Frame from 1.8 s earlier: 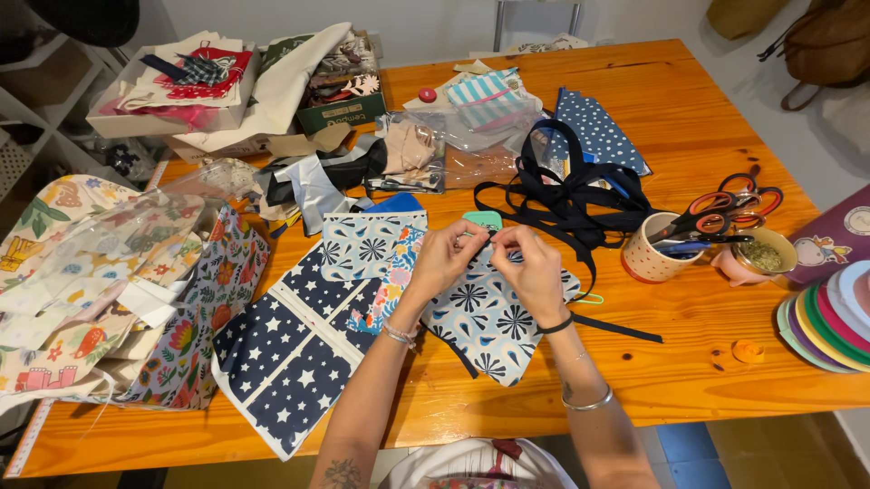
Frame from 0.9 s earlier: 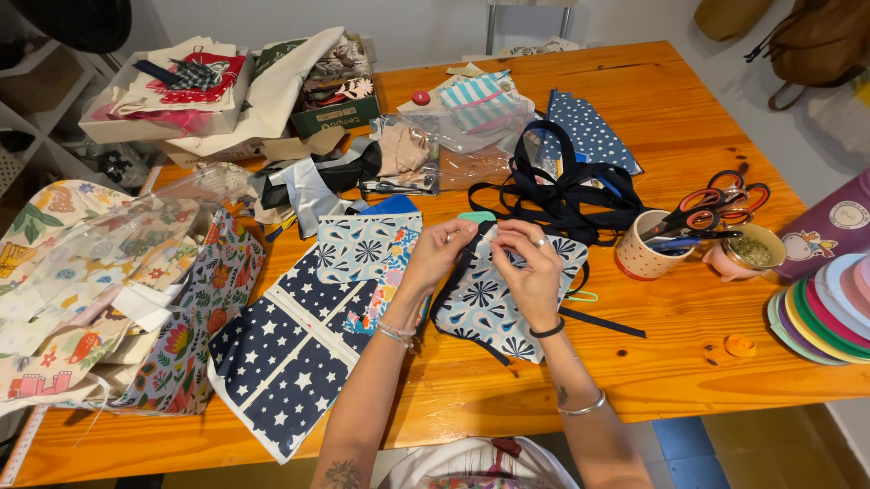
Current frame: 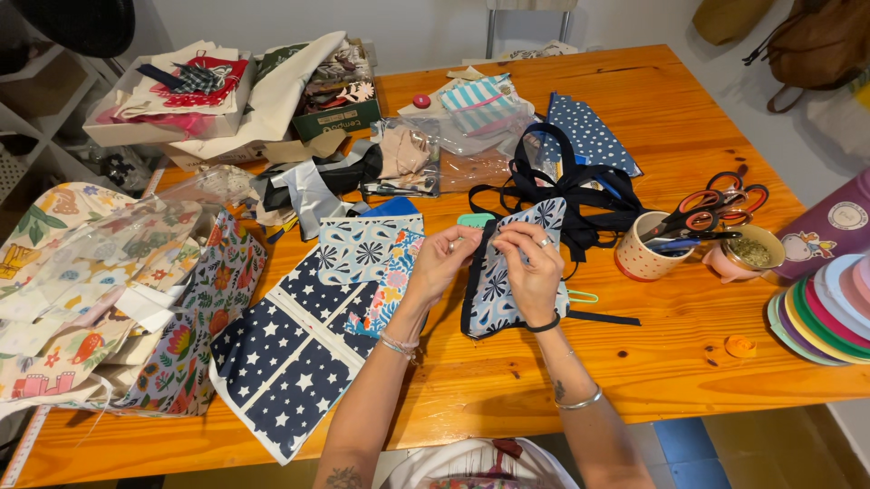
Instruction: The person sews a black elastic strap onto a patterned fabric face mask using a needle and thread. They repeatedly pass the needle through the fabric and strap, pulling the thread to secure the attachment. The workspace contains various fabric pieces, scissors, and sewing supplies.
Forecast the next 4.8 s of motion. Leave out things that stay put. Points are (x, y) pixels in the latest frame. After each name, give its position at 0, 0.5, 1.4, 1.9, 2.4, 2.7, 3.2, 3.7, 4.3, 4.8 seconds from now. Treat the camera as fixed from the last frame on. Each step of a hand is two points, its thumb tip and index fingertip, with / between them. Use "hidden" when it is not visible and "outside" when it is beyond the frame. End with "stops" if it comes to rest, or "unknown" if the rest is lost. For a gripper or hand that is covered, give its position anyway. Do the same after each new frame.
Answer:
light blue patterned fabric piece: (499, 276) (497, 276) (500, 303) (484, 309) (479, 284) (448, 228) (494, 273) (485, 274) (500, 287) (501, 287)
left hand: (476, 237)/(485, 234) (481, 239)/(488, 234) (486, 242)/(485, 234) (482, 244)/(489, 241) (466, 222)/(471, 218) (381, 176)/(385, 171) (490, 229)/(495, 225) (488, 219)/(496, 217) (491, 239)/(492, 230) (485, 247)/(488, 237)
right hand: (497, 234)/(496, 239) (496, 235)/(496, 239) (506, 228)/(506, 233) (523, 247)/(536, 258) (554, 253)/(547, 225) (603, 272)/(604, 252) (504, 224)/(508, 231) (509, 225)/(505, 231) (501, 235)/(500, 239) (498, 242)/(505, 244)

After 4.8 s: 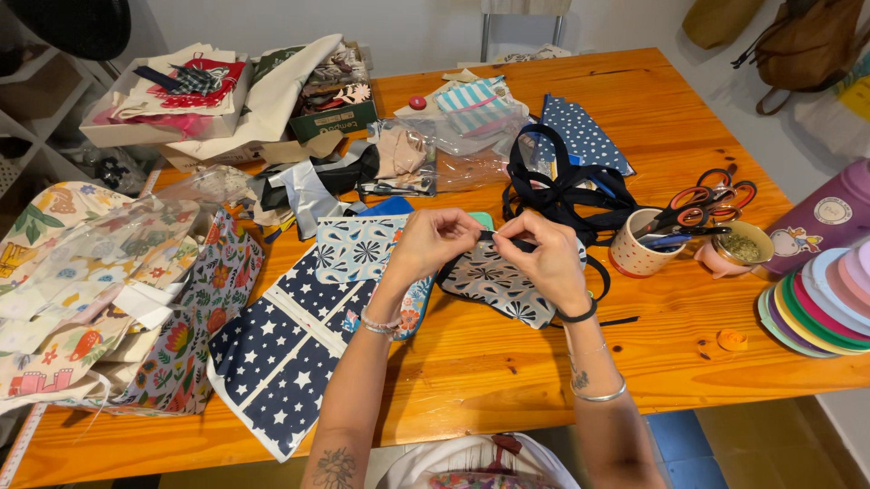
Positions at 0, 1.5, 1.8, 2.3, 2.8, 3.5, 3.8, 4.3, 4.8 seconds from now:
light blue patterned fabric piece: (498, 281) (500, 285) (505, 296) (502, 304) (502, 300) (496, 302) (495, 302) (493, 296) (500, 293)
left hand: (482, 242)/(485, 233) (484, 230)/(476, 235) (485, 247)/(478, 252) (478, 268)/(471, 274) (482, 258)/(471, 264) (480, 257)/(469, 261) (476, 254)/(468, 262) (487, 238)/(481, 246) (496, 239)/(494, 243)
right hand: (494, 237)/(501, 239) (495, 243)/(496, 239) (503, 255)/(504, 249) (485, 224)/(483, 221) (480, 220)/(480, 215) (477, 220)/(484, 224) (484, 211)/(487, 217) (504, 249)/(505, 251) (503, 250)/(503, 253)

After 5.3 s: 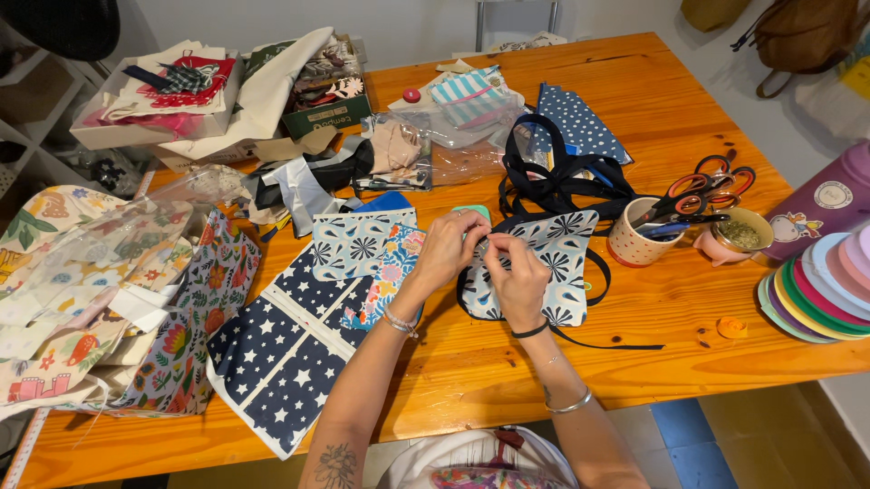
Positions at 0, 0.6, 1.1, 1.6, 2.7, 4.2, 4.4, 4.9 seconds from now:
light blue patterned fabric piece: (546, 265) (549, 250) (549, 246) (547, 242) (492, 275) (468, 262) (482, 270) (479, 275)
left hand: (490, 228)/(489, 231) (485, 222)/(490, 225) (485, 221)/(493, 225) (477, 212)/(496, 220) (485, 214)/(479, 195) (453, 217)/(454, 203) (473, 222)/(474, 207) (474, 222)/(476, 212)
right hand: (495, 241)/(492, 244) (490, 246)/(491, 244) (495, 241)/(493, 243) (497, 234)/(497, 237) (512, 233)/(511, 234) (571, 229)/(562, 210) (487, 219)/(487, 210) (487, 223)/(485, 216)

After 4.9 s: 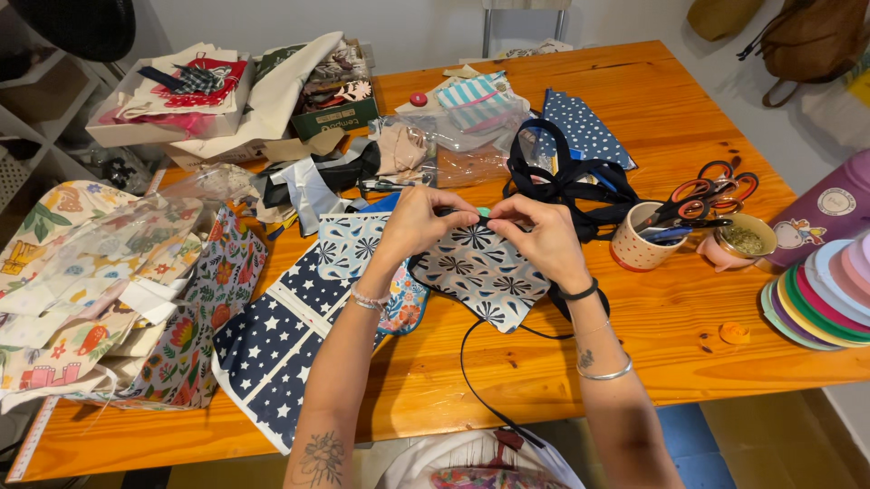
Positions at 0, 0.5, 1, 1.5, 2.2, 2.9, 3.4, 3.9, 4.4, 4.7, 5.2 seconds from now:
light blue patterned fabric piece: (481, 274) (484, 271) (480, 270) (492, 292) (489, 286) (493, 284) (484, 268) (485, 267) (487, 266) (488, 263) (487, 257)
left hand: (477, 222)/(480, 213) (473, 220)/(475, 214) (470, 220)/(472, 217) (469, 267)/(469, 266) (471, 249)/(472, 249) (477, 249)/(479, 248) (486, 221)/(489, 219) (493, 217)/(496, 213) stops
right hand: (490, 224)/(488, 216) (494, 221)/(490, 216) (507, 223)/(501, 217) (484, 222)/(480, 215) (478, 209)/(483, 209) (492, 213)/(489, 217) (506, 214)/(498, 210) (512, 225)/(507, 219) (510, 218)/(502, 200) (510, 213)/(510, 209) (504, 215)/(506, 216)

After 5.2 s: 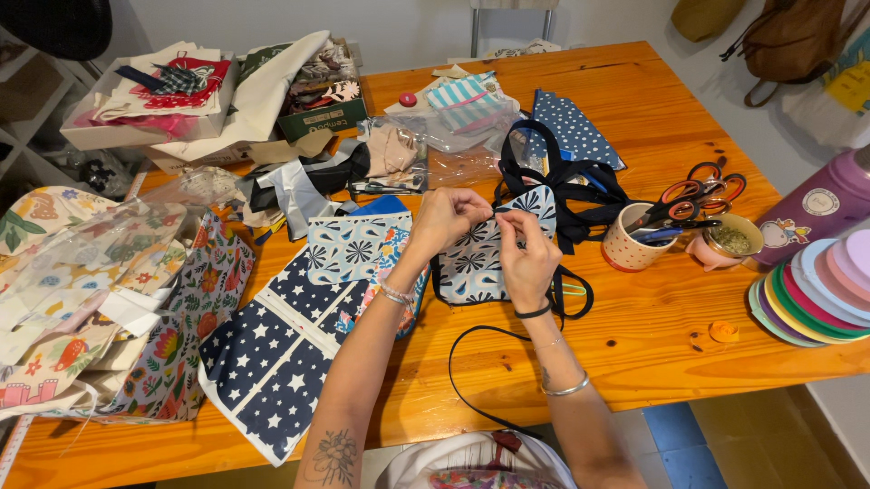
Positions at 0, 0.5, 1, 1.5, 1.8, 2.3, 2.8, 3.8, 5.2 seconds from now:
right hand: (500, 215)/(502, 216) (496, 218)/(495, 222) (493, 225)/(496, 223) (493, 230)/(495, 221) (490, 229)/(494, 220) (487, 230)/(492, 221) (510, 213)/(511, 208) (508, 222)/(508, 218) (513, 208)/(507, 206)

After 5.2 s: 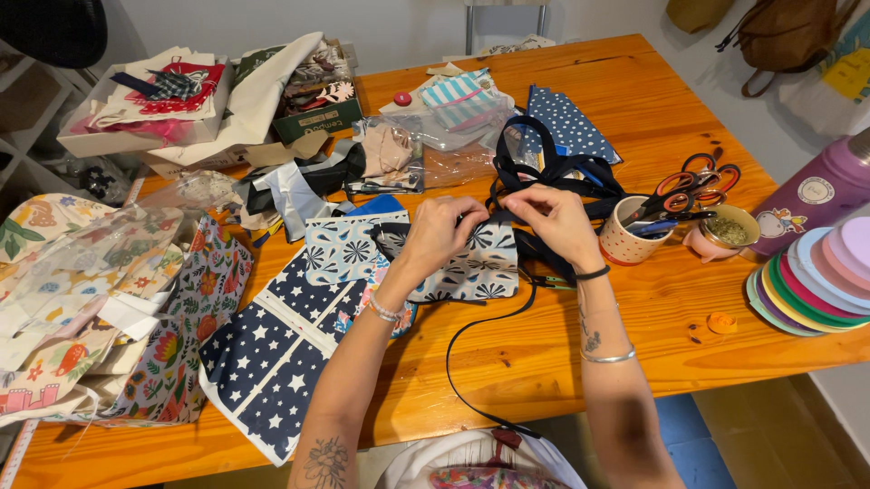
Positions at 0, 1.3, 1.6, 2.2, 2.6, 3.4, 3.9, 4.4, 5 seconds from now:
light blue patterned fabric piece: (472, 264) (465, 271) (472, 281) (474, 282) (468, 277) (479, 275) (486, 282) (480, 290) (473, 280)
left hand: (485, 213)/(486, 217) (470, 238)/(471, 239) (481, 234)/(486, 229) (490, 233)/(494, 229) (494, 223)/(493, 214) (490, 237)/(490, 207) (493, 227)/(495, 223) (501, 231)/(502, 228) (482, 210)/(485, 208)
right hand: (507, 203)/(501, 201) (492, 227)/(494, 221) (495, 243)/(498, 243) (499, 237)/(500, 243) (495, 240)/(496, 240) (514, 222)/(516, 220) (507, 231)/(507, 228) (510, 232)/(503, 228) (537, 234)/(538, 223)

